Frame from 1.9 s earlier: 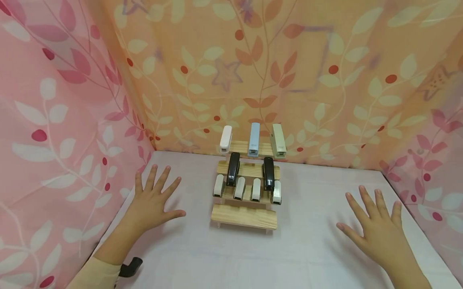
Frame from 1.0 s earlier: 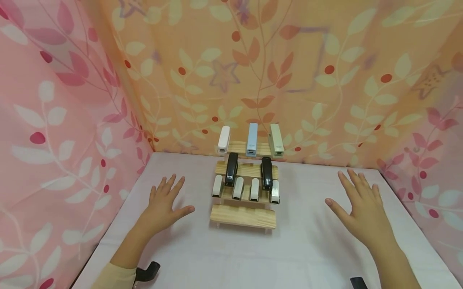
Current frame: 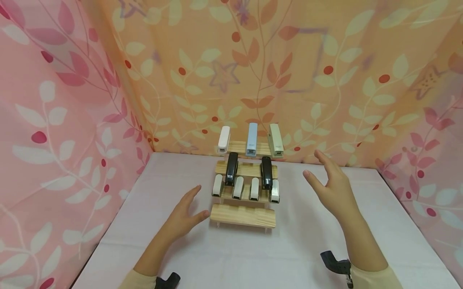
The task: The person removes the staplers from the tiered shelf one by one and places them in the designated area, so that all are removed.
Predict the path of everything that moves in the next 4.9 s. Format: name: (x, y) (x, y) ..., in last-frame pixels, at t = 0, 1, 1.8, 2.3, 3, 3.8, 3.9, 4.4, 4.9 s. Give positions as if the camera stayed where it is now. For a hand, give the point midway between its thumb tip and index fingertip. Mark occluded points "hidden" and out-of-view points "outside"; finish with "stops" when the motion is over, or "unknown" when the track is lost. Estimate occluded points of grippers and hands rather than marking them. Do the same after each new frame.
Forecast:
pale green stapler: (276, 139) (276, 139) (276, 139) (276, 138) (277, 140) (292, 144) (295, 146) (310, 157) (309, 166)
left hand: (203, 200) (209, 206) (212, 214) stops
right hand: (310, 161) (288, 147) (275, 146) (273, 146) (278, 147) (296, 151) (300, 153) (313, 166) (314, 175)

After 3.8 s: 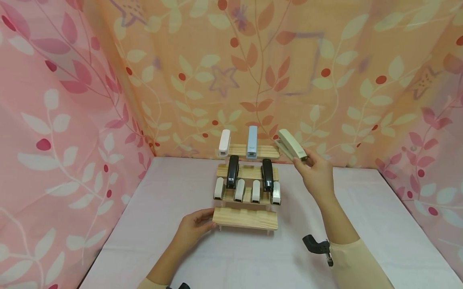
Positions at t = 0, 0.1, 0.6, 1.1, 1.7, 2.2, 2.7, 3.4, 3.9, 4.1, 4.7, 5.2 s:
pale green stapler: (292, 145) (295, 147) (310, 159) (310, 167) (307, 175) (306, 181) (305, 185) (301, 187) (301, 188) (301, 189) stops
right hand: (296, 153) (300, 155) (314, 167) (315, 176) (310, 183) (310, 187) (308, 190) (304, 198) (302, 201) (301, 201) (311, 191) (313, 183)

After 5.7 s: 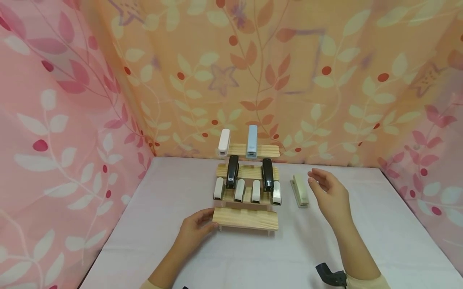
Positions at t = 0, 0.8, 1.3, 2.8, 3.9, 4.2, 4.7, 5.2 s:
light blue stapler: (252, 140) (252, 140) (252, 140) (252, 138) (261, 136) (268, 136) (286, 143) (307, 155)
right hand: (310, 174) (279, 151) (258, 141) (249, 143) (264, 137) (272, 138) (293, 146) (314, 160)

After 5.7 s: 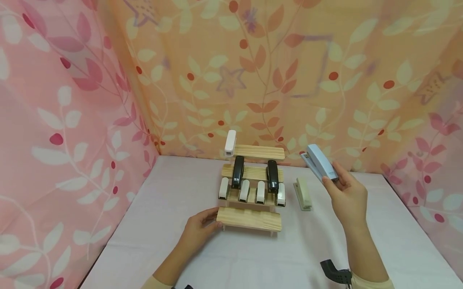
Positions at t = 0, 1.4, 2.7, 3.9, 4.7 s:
light blue stapler: (320, 164) (327, 182) (323, 191) stops
right hand: (329, 169) (334, 185) (328, 198) (330, 195) (322, 170)

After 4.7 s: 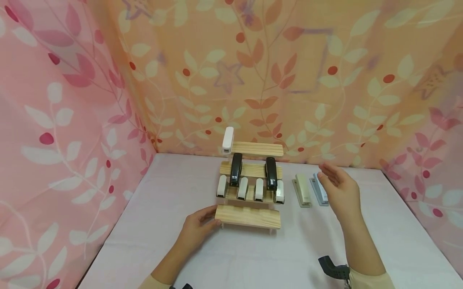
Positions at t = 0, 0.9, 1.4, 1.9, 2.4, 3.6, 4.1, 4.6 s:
large white stapler: (228, 140) (228, 140) (228, 140) (228, 139) (228, 138) (240, 133) (264, 136) (297, 149)
right hand: (321, 167) (246, 134) (227, 134) (221, 140) (222, 140) (239, 134) (265, 138) (300, 153)

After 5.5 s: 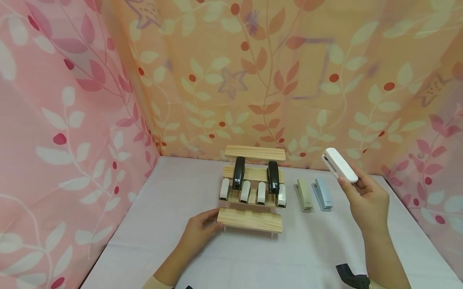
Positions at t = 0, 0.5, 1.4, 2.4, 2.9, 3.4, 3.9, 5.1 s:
large white stapler: (341, 165) (351, 170) (349, 185) (343, 193) (341, 194) stops
right hand: (346, 172) (355, 174) (353, 188) (348, 195) (344, 197) (342, 199) (343, 199) (351, 190)

